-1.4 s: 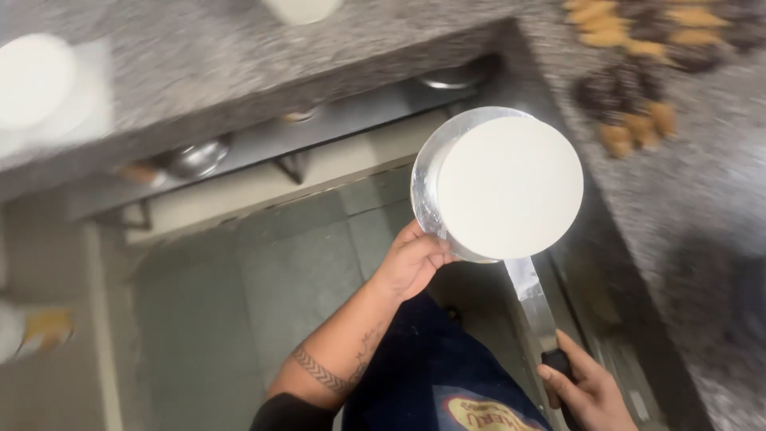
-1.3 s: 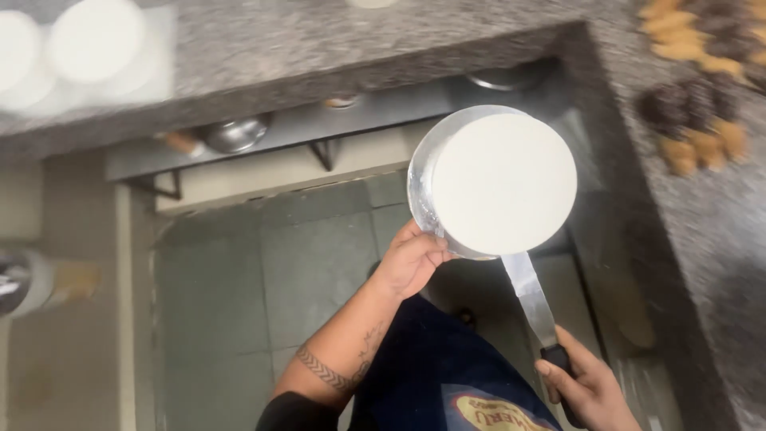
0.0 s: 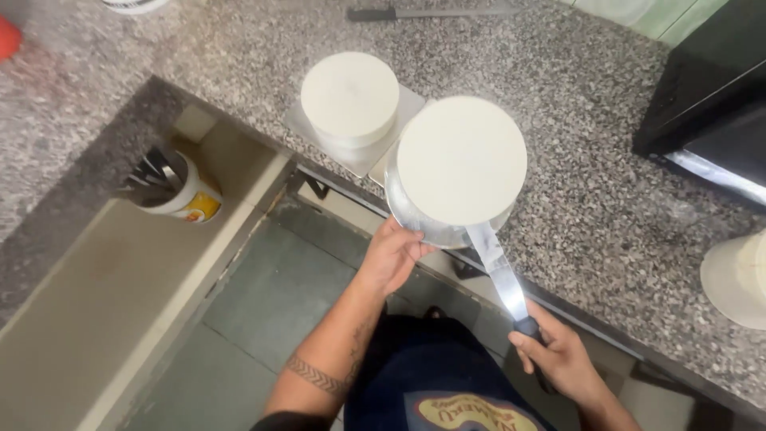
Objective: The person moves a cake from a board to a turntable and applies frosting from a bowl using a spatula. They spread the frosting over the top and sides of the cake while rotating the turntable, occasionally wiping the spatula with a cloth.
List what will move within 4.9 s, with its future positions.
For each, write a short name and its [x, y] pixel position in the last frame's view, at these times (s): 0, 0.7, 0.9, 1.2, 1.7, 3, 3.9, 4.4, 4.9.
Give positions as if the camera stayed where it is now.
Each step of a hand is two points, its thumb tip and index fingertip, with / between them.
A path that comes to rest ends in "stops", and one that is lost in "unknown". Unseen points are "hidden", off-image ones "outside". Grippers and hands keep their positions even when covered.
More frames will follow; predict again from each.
black-handled icing spatula: [505, 281] [476, 216] [470, 197] [462, 180] [448, 174] [374, 132] [328, 89] [327, 77] [331, 81]
small white frosted cake: [461, 165] [473, 107] [465, 93] [454, 86] [435, 84] [373, 42] [322, 3] outside outside
large round silver cake board: [450, 182] [271, 74] [236, 62] [225, 60] [212, 60] [148, 19] [90, 46] [86, 32] [109, 28]
left hand: [417, 231]/[428, 204] [264, 128]/[266, 99] [235, 121]/[228, 87] [227, 120]/[216, 87] [217, 118]/[205, 87] [149, 75]/[143, 46] [99, 101]/[87, 75] [99, 88]/[86, 61] [116, 82]/[108, 57]
right hand: [513, 340]/[513, 296] [467, 265]/[478, 238] [461, 241]/[473, 216] [455, 223]/[466, 200] [442, 212]/[453, 190] [364, 169]/[380, 149] [320, 124]/[334, 105] [319, 111]/[331, 95] [322, 112]/[337, 97]

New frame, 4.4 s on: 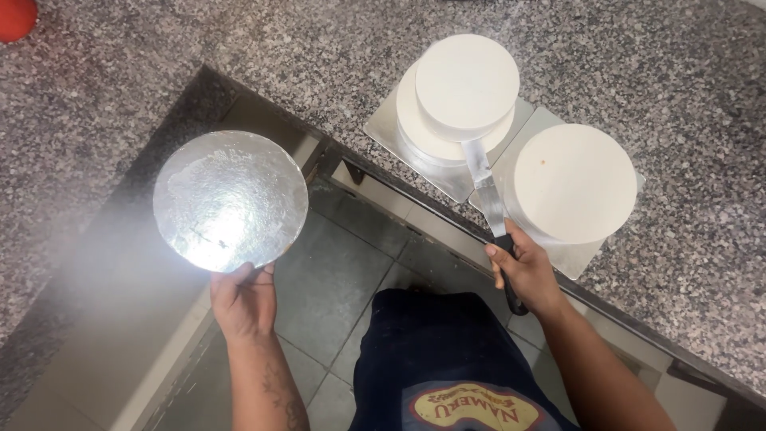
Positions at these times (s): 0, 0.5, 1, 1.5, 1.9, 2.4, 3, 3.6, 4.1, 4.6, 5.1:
black-handled icing spatula: [490, 201] [490, 201] [553, 251] [622, 329] outside outside outside outside outside outside outside
small white frosted cake: [467, 87] [464, 92] [536, 112] [604, 179] [725, 272] outside [615, 214] [648, 218] hidden hidden hidden
large round silver cake board: [230, 201] [252, 188] [425, 160] [579, 191] [688, 277] [747, 285] [609, 230] [640, 231] hidden hidden hidden
left hand: [246, 266]/[222, 226] [262, 252]/[244, 215] [406, 220]/[407, 189] [551, 244]/[563, 210] [656, 317]/[670, 289] [721, 324]/[739, 295] [594, 262]/[596, 235] [592, 282]/[591, 270] outside outside outside
right hand: [487, 248]/[491, 219] [487, 245]/[492, 216] [550, 313]/[554, 278] [621, 390]/[635, 354] outside outside outside outside outside outside outside

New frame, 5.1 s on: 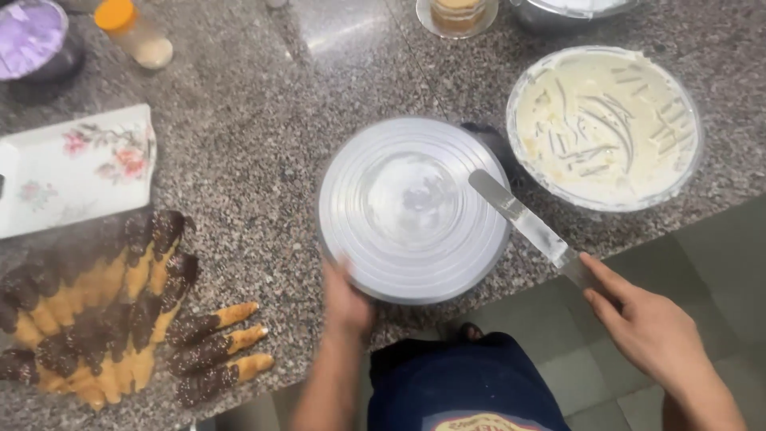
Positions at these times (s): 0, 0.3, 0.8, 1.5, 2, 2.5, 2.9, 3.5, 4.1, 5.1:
black-handled icing spatula: [569, 261] [568, 258] [568, 263] [549, 252] [545, 253] [534, 254] [528, 254] [518, 286] outside outside
metal cake turntable: [414, 208] [420, 208] [430, 208] [430, 204] [429, 202] [430, 205] [432, 205] [431, 209] [441, 203] [441, 203]
left hand: [359, 252]/[357, 234] [319, 272]/[338, 267] [325, 268]/[333, 262] [495, 333]/[487, 317] [488, 347]/[491, 327] [444, 306]/[440, 294] [500, 355]/[495, 331] [415, 300]/[423, 299] [574, 287]/[550, 245] outside
right hand: [589, 297]/[587, 256] [596, 295]/[584, 252] [592, 299]/[581, 256] [577, 291]/[566, 248] [571, 293]/[563, 250] [561, 294]/[551, 250] [553, 291]/[542, 249] [547, 321]/[529, 285] outside outside

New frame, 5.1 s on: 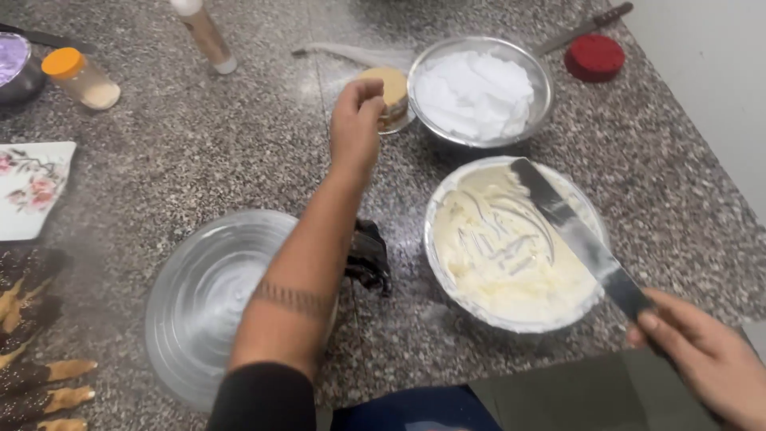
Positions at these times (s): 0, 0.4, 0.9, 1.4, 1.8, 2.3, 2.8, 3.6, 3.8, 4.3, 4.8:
black-handled icing spatula: [610, 273] [535, 177] [494, 169] [449, 153] [443, 150] [445, 161] [326, 182] [250, 295] [251, 320] [274, 354] [295, 379]
small layered sponge cake: [388, 95] [388, 95] [387, 113] [387, 113] [396, 116] [321, 108] [211, 108] [180, 192] [217, 216] [257, 247] [265, 282]
small round silver cake board: [388, 110] [386, 116] [387, 126] [387, 126] [393, 128] [318, 121] [200, 127] [159, 216] [186, 237] [197, 253] [144, 233]
left hand: [376, 105]/[378, 90] [348, 117]/[349, 114] [344, 119]/[350, 108] [340, 120]/[350, 106] [352, 115]/[349, 120] [277, 114]/[280, 114] [117, 152]/[112, 152] [68, 260]/[64, 259] [97, 277]/[94, 273] [131, 275]/[127, 271] [119, 263]/[117, 257]
right hand: [647, 319]/[637, 299] [569, 207]/[557, 182] [531, 198]/[514, 177] [458, 164]/[434, 143] [449, 162]/[429, 143] [472, 185]/[454, 156] [333, 208]/[310, 160] [287, 345]/[264, 308] [275, 367]/[258, 331] [287, 412]/[281, 378] outside/[300, 395]

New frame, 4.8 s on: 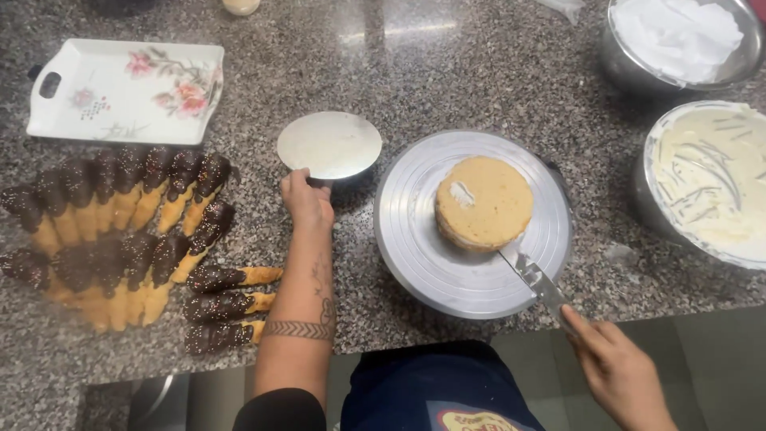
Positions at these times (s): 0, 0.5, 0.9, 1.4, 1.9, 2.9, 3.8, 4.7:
black-handled icing spatula: [548, 293] [648, 394] [681, 300] [658, 304] [589, 276] [656, 278] [660, 285] [619, 295]
metal cake turntable: [473, 224] [473, 224] [487, 226] [489, 223] [489, 213] [471, 232] stops
small layered sponge cake: [483, 204] [490, 214] [498, 211] [491, 206] [490, 194] [465, 217] [466, 218] [471, 221]
small round silver cake board: [329, 145] [361, 159] stops
left hand: [305, 172]/[299, 166] [342, 233]/[362, 219] [402, 254]/[416, 252] [458, 301]/[459, 279] [424, 262]/[435, 252] [372, 266]/[379, 272] [458, 327]/[452, 310] [535, 402]/[534, 369]
right hand: [572, 342]/[567, 307] outside/[677, 421] [689, 377]/[695, 334] [689, 353]/[688, 314] [633, 320]/[613, 284] [692, 321]/[680, 272] [688, 328]/[679, 281] [639, 335]/[635, 292]

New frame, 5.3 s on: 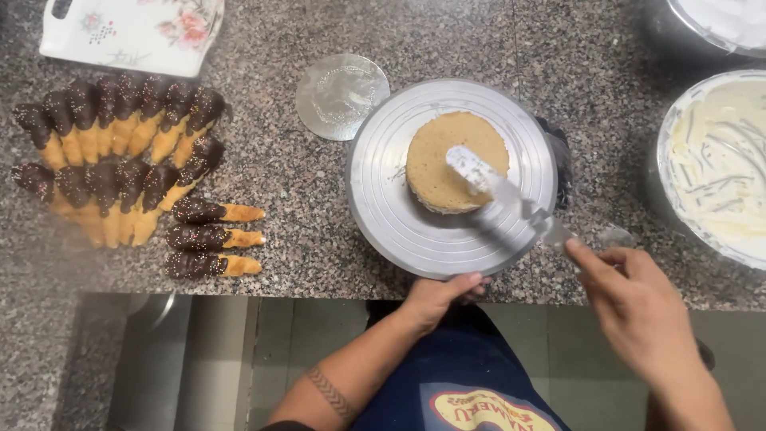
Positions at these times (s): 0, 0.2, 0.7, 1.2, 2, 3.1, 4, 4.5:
black-handled icing spatula: [548, 227] [586, 223] [623, 256] [599, 261] [551, 254] [625, 261] [589, 249] [585, 255]
metal cake turntable: [452, 180] [445, 179] [451, 172] [449, 169] [449, 165] [442, 180] [438, 175] [437, 184]
small layered sponge cake: [457, 162] [452, 162] [457, 157] [459, 154] [464, 150] [441, 168] [433, 160] [434, 170]
left hand: [476, 279]/[480, 274] [463, 277]/[469, 271] [372, 226]/[381, 214] [405, 253]/[416, 236] [378, 220]/[376, 190] [323, 215]/[346, 208] [337, 170]/[352, 161] [359, 253]/[365, 254]
right hand: [591, 281]/[578, 243] [607, 280]/[598, 242] [632, 311]/[640, 271] [621, 314]/[615, 273] [583, 304]/[568, 266] [630, 306]/[648, 270] [604, 286]/[615, 247] [592, 289]/[600, 249]

